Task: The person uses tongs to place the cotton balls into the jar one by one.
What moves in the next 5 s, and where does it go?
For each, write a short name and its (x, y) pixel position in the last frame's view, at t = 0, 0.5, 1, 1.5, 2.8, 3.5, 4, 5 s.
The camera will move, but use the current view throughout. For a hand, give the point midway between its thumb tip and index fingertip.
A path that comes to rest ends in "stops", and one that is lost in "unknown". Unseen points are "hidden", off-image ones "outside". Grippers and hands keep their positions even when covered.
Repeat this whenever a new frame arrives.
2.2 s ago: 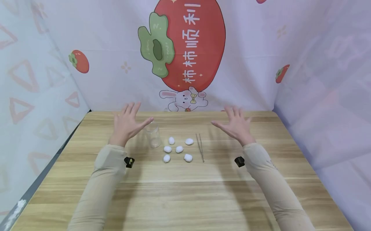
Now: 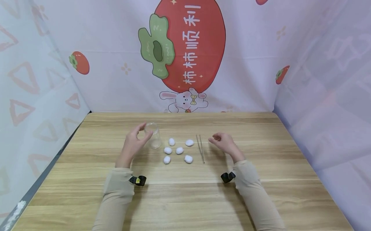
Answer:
right hand: (211, 138) (207, 141) (206, 142) (204, 144) (200, 151) (201, 151) (202, 151) (205, 147)

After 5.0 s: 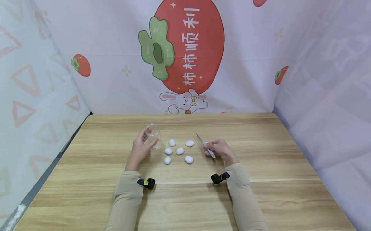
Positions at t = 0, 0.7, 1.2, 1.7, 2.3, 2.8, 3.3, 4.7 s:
white cotton ball: (190, 144) (190, 144) (190, 144) (190, 144) (190, 144) (188, 142) (188, 142) (187, 135)

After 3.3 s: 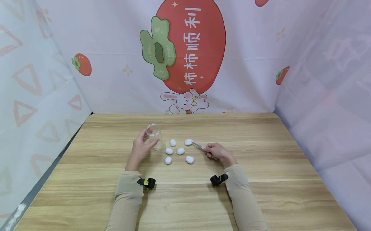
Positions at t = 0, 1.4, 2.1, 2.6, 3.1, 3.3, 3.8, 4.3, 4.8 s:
metal tongs: (203, 148) (203, 142) (199, 138) (196, 136) (192, 134) (191, 134) (187, 133) (182, 131) (179, 131)
white cotton ball: (188, 142) (188, 135) (184, 131) (180, 129) (176, 127) (173, 128) (169, 127) (165, 126) (161, 126)
right hand: (205, 152) (205, 146) (202, 143) (199, 141) (195, 139) (193, 138) (190, 137) (185, 136) (182, 136)

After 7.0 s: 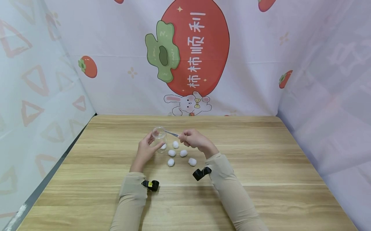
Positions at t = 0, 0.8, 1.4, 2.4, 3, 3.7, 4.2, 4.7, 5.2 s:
metal tongs: (177, 135) (181, 138) (185, 140) (192, 142) (197, 145) (201, 151) (204, 154) (206, 155) (208, 158)
right hand: (180, 140) (184, 143) (188, 145) (195, 147) (200, 150) (204, 155) (207, 158) (209, 160) (211, 162)

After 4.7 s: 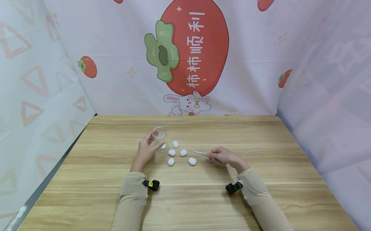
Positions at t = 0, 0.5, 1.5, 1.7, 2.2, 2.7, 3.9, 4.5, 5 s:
metal tongs: (206, 155) (208, 157) (207, 162) (207, 163) (206, 163) (205, 163) (206, 162) (205, 159) (205, 156)
white cotton ball: (192, 161) (192, 161) (192, 161) (192, 161) (192, 162) (192, 161) (191, 160) (191, 157) (190, 153)
right hand: (209, 159) (211, 161) (212, 167) (211, 167) (210, 167) (210, 167) (210, 166) (210, 163) (209, 160)

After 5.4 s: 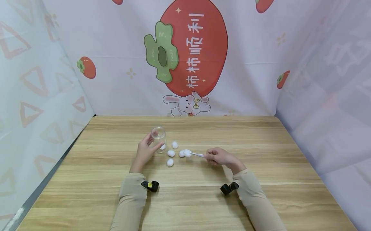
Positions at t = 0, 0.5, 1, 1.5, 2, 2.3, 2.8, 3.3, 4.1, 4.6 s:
metal tongs: (203, 155) (202, 153) (200, 151) (198, 148) (197, 146) (196, 144) (194, 143) (192, 139) (186, 136) (184, 135)
white cotton ball: (188, 153) (187, 149) (185, 147) (183, 144) (181, 141) (180, 140) (178, 138) (176, 135) (170, 130) (167, 130)
right hand: (207, 160) (206, 157) (205, 155) (203, 152) (201, 149) (200, 148) (198, 147) (196, 144) (190, 140) (187, 139)

